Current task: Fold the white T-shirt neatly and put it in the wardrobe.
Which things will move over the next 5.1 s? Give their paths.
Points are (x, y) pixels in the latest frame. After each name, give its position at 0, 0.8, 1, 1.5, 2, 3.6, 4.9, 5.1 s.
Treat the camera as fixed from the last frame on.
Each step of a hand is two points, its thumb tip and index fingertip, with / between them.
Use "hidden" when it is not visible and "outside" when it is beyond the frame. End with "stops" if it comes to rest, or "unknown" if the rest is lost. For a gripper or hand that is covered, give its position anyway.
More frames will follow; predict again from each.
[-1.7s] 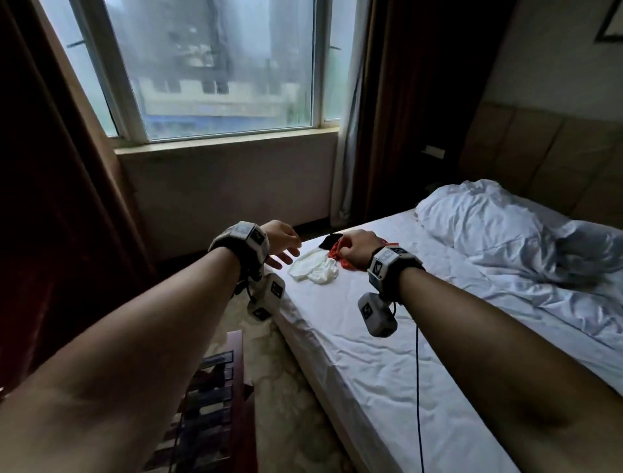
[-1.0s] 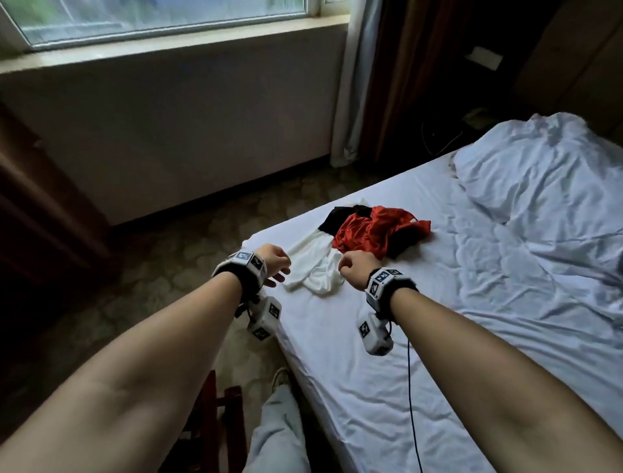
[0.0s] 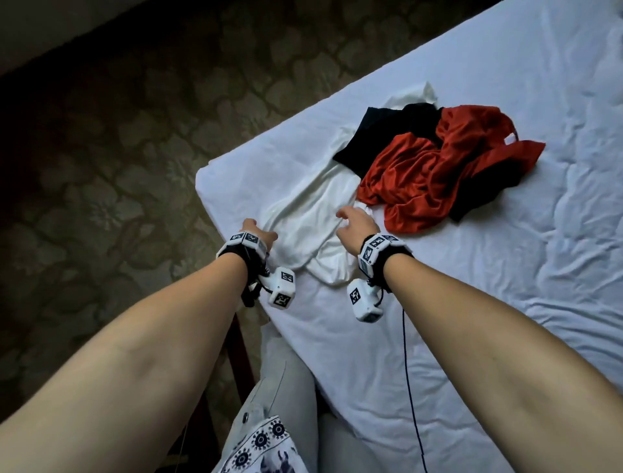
white T-shirt: (311, 219) (318, 231) (336, 237) (420, 278) outside hidden outside hidden
left hand: (277, 234)/(254, 225) (308, 212)/(300, 208) (332, 209)/(322, 204) (526, 271)/(488, 208) unknown
right hand: (344, 228)/(338, 214) (333, 210)/(333, 203) (355, 212)/(363, 205) (514, 279)/(516, 241) unknown

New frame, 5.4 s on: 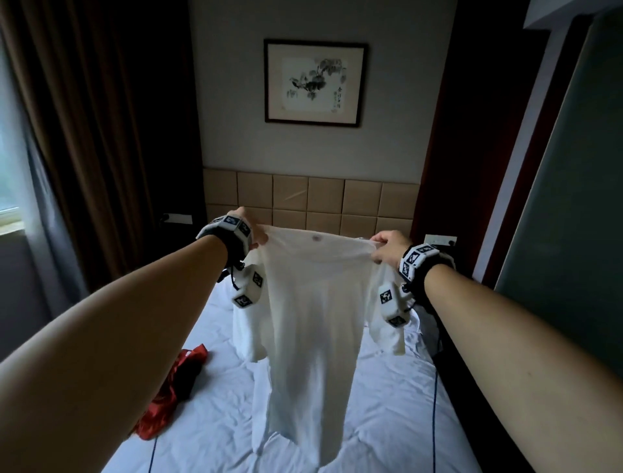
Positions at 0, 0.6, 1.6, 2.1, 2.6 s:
white T-shirt: (313, 332) (300, 321) (261, 391) (264, 422) (268, 427)
left hand: (265, 243)/(262, 240) (249, 229)/(250, 238) (243, 309)/(238, 316) (245, 356)/(245, 356) (232, 436)/(230, 443)
right hand: (374, 260)/(367, 250) (364, 244)/(369, 258) (308, 316)/(310, 322) (306, 360)/(305, 365) (307, 440)/(303, 444)

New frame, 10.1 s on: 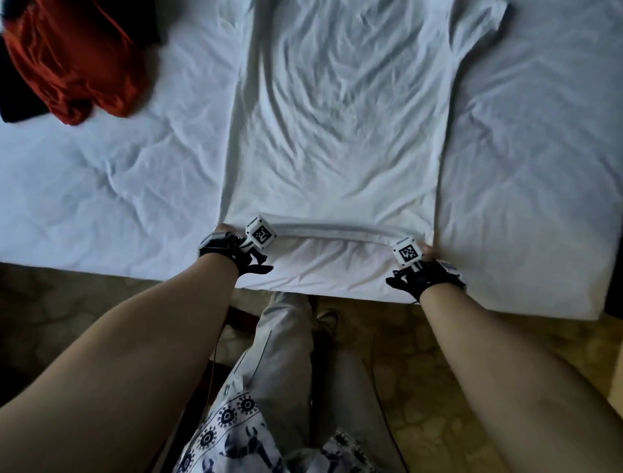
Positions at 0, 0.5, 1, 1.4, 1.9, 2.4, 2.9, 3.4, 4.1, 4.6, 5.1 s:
white T-shirt: hidden hidden (333, 141) (334, 144) (341, 150) (341, 150) (341, 150) (351, 141) (350, 148) (349, 153) (346, 160)

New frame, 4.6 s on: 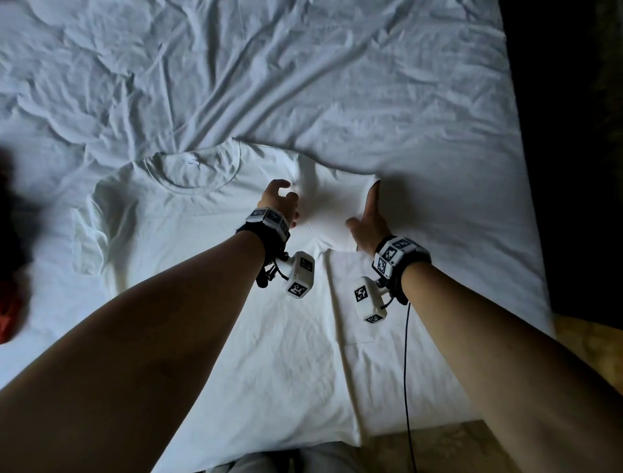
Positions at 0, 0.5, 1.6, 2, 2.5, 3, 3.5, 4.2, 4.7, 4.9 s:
white T-shirt: (248, 293) (250, 296) (246, 291) (246, 291) (244, 294) (239, 295) (243, 293) (238, 297) (210, 304) (226, 302)
left hand: (292, 197)/(293, 186) (289, 206)/(282, 194) (93, 262)/(102, 263) (68, 240)/(66, 237) (51, 237)/(66, 240) (49, 227)/(42, 216) (58, 266)/(29, 252) (46, 253)/(48, 272) (41, 243)/(50, 249) (35, 244)/(42, 244)
right hand: (354, 222)/(380, 180) (354, 237)/(378, 190) (149, 251)/(157, 262) (116, 243)/(111, 249) (123, 244)/(124, 244) (110, 248)/(114, 247) (118, 246)/(123, 240) (110, 258)/(110, 242) (38, 235)/(48, 247) (93, 229)/(97, 236)

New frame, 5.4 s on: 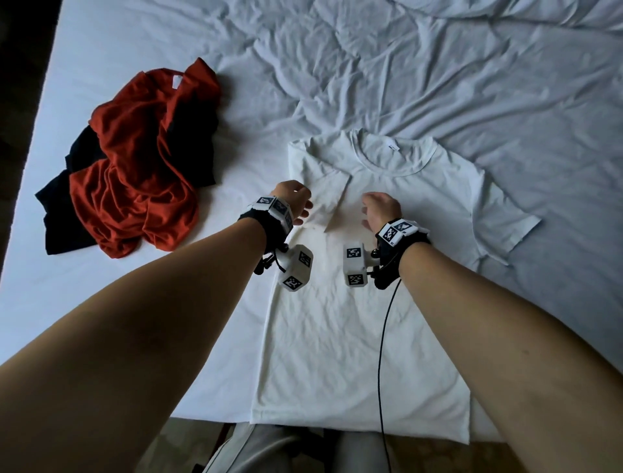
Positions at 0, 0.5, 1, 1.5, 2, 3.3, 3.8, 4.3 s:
white T-shirt: (370, 283) (370, 283) (370, 283) (371, 280) (383, 280) (363, 275) (362, 276) (340, 275)
left hand: (306, 192)/(312, 196) (414, 208)/(417, 213) (487, 220)/(492, 225) (493, 216)/(498, 217) (541, 210)/(517, 214) (493, 210)/(489, 201) (468, 195)/(448, 166) (406, 173)/(396, 166)
right hand: (362, 197)/(357, 200) (459, 231)/(452, 229) (526, 242)/(523, 247) (511, 232)/(512, 238) (512, 220)/(503, 216) (480, 232)/(478, 232) (471, 233)/(473, 229) (420, 213)/(418, 216)

